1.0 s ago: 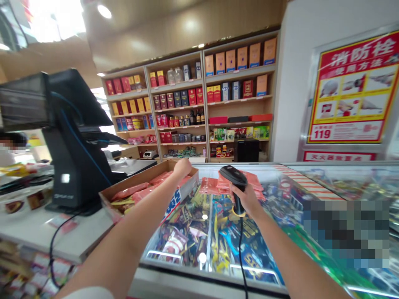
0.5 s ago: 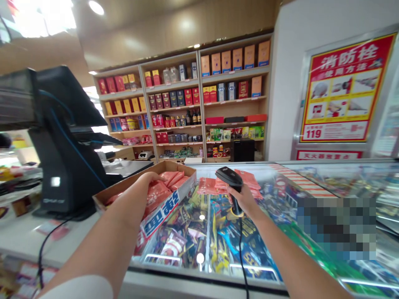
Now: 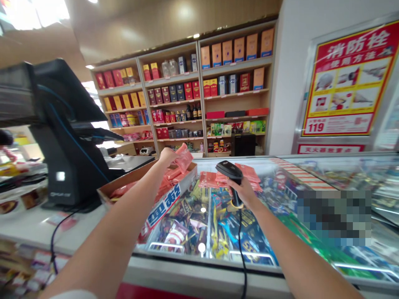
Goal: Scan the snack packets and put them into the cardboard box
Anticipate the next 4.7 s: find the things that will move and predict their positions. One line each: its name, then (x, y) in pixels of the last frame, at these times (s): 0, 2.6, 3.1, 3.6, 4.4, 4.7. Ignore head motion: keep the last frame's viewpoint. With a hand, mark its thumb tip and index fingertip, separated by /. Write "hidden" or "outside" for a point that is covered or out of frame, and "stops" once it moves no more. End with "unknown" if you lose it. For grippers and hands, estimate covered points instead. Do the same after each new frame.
black handheld barcode scanner: (231, 176) (232, 174) (231, 174) (230, 175) (226, 184) (225, 186)
pink snack packet: hidden hidden (177, 172) (182, 163) (202, 179) (202, 180)
right hand: (225, 180)/(228, 186) (226, 181)/(228, 184) (226, 182)/(228, 184) (225, 182)/(230, 188) (225, 198)/(230, 196) (225, 199)/(225, 194)

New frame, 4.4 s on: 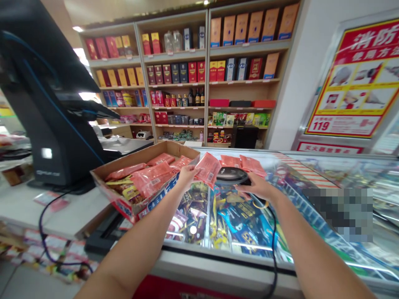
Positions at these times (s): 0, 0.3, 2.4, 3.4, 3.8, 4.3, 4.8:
black handheld barcode scanner: (234, 176) (233, 179) (247, 166) (236, 173) (236, 174) (253, 164) (271, 159)
pink snack packet: (208, 169) (208, 170) (214, 161) hidden hidden hidden hidden
pink snack packet: hidden hidden (186, 155) (207, 175) (207, 175) (209, 159) hidden
left hand: (204, 168)/(201, 170) (203, 169)/(201, 170) (186, 153)/(184, 149) (203, 174)/(200, 175) (203, 174)/(200, 175) (205, 156)/(202, 161) unknown
right hand: (233, 191)/(237, 189) (232, 191)/(232, 186) (238, 167)/(242, 173) (232, 183)/(229, 176) (232, 184)/(232, 181) (246, 164)/(248, 169) (265, 156)/(262, 163)

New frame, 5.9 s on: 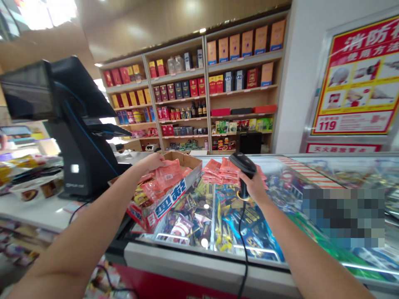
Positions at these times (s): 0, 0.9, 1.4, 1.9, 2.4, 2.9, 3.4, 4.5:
black handheld barcode scanner: (243, 169) (228, 183) (232, 176) (249, 167) (248, 167) (244, 168) (243, 169) (234, 175)
pink snack packet: (167, 174) (206, 174) (205, 174) (209, 158) (213, 163) (213, 163) (213, 163) hidden
pink snack packet: hidden (166, 169) (166, 169) (166, 169) (166, 169) (175, 161) (183, 154) (207, 175)
left hand: (170, 164)/(166, 163) (201, 172)/(197, 174) (199, 171)/(196, 175) (206, 154)/(204, 157) (202, 155)/(196, 156) unknown
right hand: (235, 172)/(239, 179) (227, 195)/(231, 192) (228, 186)/(231, 185) (241, 167)/(245, 173) (240, 166)/(243, 175) (236, 170)/(240, 176) (235, 171)/(238, 176) (230, 184)/(228, 181)

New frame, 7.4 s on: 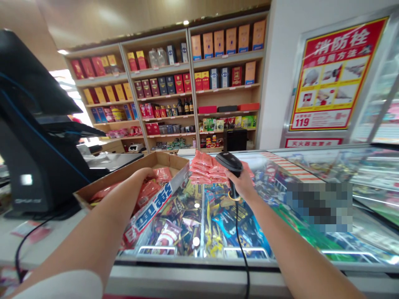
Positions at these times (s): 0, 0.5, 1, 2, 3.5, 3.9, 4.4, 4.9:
black handheld barcode scanner: (231, 168) (229, 169) (225, 172) (217, 184) (234, 167) (233, 168) (231, 170) (217, 185)
pink snack packet: hidden (163, 148) (193, 177) (193, 181) hidden hidden hidden hidden
pink snack packet: hidden (144, 194) (144, 194) (144, 194) (144, 194) (145, 191) (186, 171) (196, 184)
right hand: (223, 171)/(227, 176) (221, 174)/(226, 178) (220, 180)/(224, 182) (216, 196)/(217, 192) (227, 171)/(231, 176) (225, 173)/(229, 176) (224, 176)/(225, 177) (216, 197)/(217, 192)

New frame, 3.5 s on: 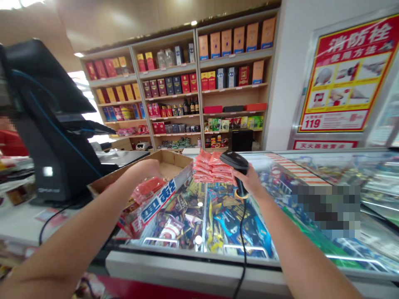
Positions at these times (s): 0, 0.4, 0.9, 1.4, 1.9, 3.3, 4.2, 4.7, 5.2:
black handheld barcode scanner: (236, 167) (235, 167) (233, 170) (219, 183) (217, 185) (279, 165) (241, 174) (231, 182) (236, 181)
pink snack packet: (150, 189) (151, 187) (189, 169) (199, 182) (198, 183) (244, 167) hidden hidden hidden
pink snack packet: (120, 184) (120, 184) (120, 184) (120, 184) (120, 184) (120, 184) (120, 184) (125, 180) (130, 176)
left hand: (166, 160)/(157, 164) (152, 188)/(147, 186) (188, 165)/(184, 168) (190, 177)/(193, 181) (189, 177)/(192, 182) (240, 161)/(244, 161) (138, 175)/(126, 175) unknown
right hand: (229, 170)/(233, 175) (227, 172)/(231, 175) (226, 175)/(227, 176) (217, 195)/(219, 190) (216, 197)/(216, 191) (272, 164)/(273, 168) (234, 174)/(236, 177) (224, 182)/(226, 185) (230, 182)/(231, 183)

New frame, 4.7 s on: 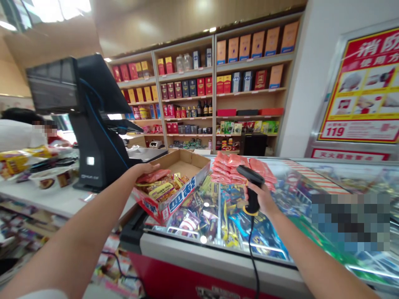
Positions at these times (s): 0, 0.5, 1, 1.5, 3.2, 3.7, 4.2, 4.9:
black handheld barcode scanner: (252, 183) (257, 183) (258, 182) (242, 192) (285, 174) (266, 178) (255, 180) (254, 183)
open printed cardboard box: (171, 184) (171, 184) (171, 184) (171, 184) (171, 184) (170, 182) (161, 179) (162, 179)
pink snack packet: (156, 173) (161, 170) (221, 178) (219, 180) (249, 161) hidden hidden hidden
yellow snack packet: hidden hidden hidden hidden hidden hidden (172, 178) (212, 173)
right hand: (246, 182)/(247, 186) (252, 183)/(251, 185) (252, 187)/(252, 188) (242, 203)/(243, 200) (277, 173)/(275, 180) (258, 179)/(259, 185) (247, 180)/(249, 186) (248, 186)/(247, 187)

